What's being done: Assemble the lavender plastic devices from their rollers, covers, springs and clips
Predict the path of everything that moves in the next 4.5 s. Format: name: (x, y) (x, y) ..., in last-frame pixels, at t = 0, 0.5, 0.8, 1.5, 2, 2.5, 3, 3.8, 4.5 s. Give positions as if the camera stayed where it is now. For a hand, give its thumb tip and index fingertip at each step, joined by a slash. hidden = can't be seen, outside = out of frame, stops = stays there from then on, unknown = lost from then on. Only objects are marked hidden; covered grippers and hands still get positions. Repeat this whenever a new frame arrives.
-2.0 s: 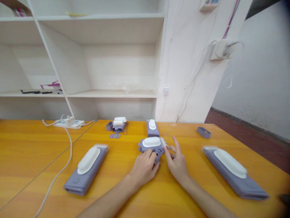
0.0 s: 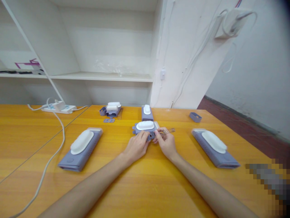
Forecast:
metal coil spring: (165, 132) (164, 132) (165, 130) (164, 129) (165, 129) (166, 129) (170, 134) (168, 134) (167, 132)
flat lavender slotted plate: (151, 136) (150, 138) (149, 138) (150, 141) (150, 143) (150, 139) (149, 136) stops
left hand: (148, 141)/(150, 137) (149, 142)/(151, 135) (148, 143)/(152, 136) (151, 143)/(150, 137) (153, 147)/(148, 142) (149, 143)/(151, 137) (146, 138)/(150, 135) (146, 135)/(148, 133) (146, 135)/(147, 132)

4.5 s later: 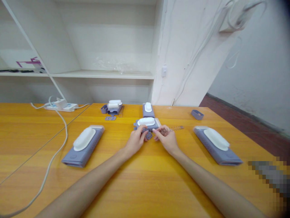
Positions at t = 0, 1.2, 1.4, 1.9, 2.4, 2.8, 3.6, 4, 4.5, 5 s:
metal coil spring: (169, 130) (166, 136) (166, 136) (161, 135) (156, 132) (153, 126) (153, 135) (157, 143) (158, 139) (163, 125)
left hand: (147, 133)/(148, 129) (147, 135)/(149, 125) (148, 136)/(150, 126) (147, 134)/(149, 126) (147, 133)/(148, 126) (148, 133)/(148, 126) (149, 135)/(150, 128) (150, 136)/(151, 129) (151, 138)/(150, 127) (151, 138)/(149, 130)
right hand: (155, 130)/(157, 132) (151, 133)/(152, 132) (151, 134)/(152, 132) (150, 136)/(151, 132) (150, 136)/(151, 128) (149, 137)/(150, 131) (150, 136)/(150, 136) (151, 135)/(151, 137) (151, 135)/(151, 136) (152, 134)/(152, 134)

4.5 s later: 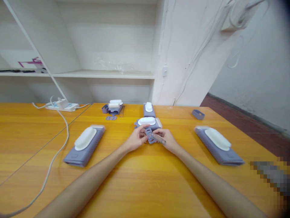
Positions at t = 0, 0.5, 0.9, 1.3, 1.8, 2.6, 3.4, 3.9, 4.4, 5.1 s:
metal coil spring: (159, 139) (164, 125) (158, 119) (155, 119) (149, 120) (148, 118) (148, 117) (165, 121) (175, 127) (174, 126)
flat lavender slotted plate: (150, 136) (151, 136) (150, 134) (152, 132) (150, 133) (150, 132) (149, 128) (154, 138) (184, 126) (187, 123)
lavender oblong end cap: (198, 114) (198, 114) (198, 114) (198, 114) (198, 114) hidden (169, 125) (161, 140) (163, 139) (155, 137)
left hand: (152, 137)/(151, 126) (152, 138)/(149, 130) (152, 136)/(146, 131) (152, 134)/(147, 134) (152, 133)/(147, 134) (151, 133)/(147, 136) (149, 132)/(147, 132) (149, 141)/(150, 138) (158, 150)/(160, 135) (156, 146)/(155, 138)
right hand: (152, 135)/(152, 136) (153, 134)/(152, 134) (156, 134)/(156, 123) (162, 130)/(162, 119) (176, 115)/(177, 113) (191, 116)/(195, 115) (170, 124)/(166, 120) (167, 136)/(163, 126) (169, 125)/(170, 121) (164, 125)/(164, 131)

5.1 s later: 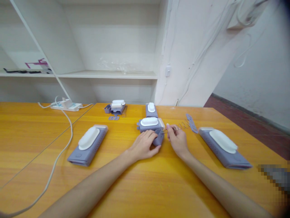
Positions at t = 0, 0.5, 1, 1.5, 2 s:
metal coil spring: (178, 127) (160, 132) (173, 128) (171, 131) (169, 130)
flat lavender slotted plate: (192, 124) (152, 140) (183, 120) (181, 126) (177, 122)
right hand: (168, 126)/(167, 132) (167, 130)/(166, 127) (163, 133)/(165, 133) (162, 133)/(164, 133) (161, 134)/(164, 133)

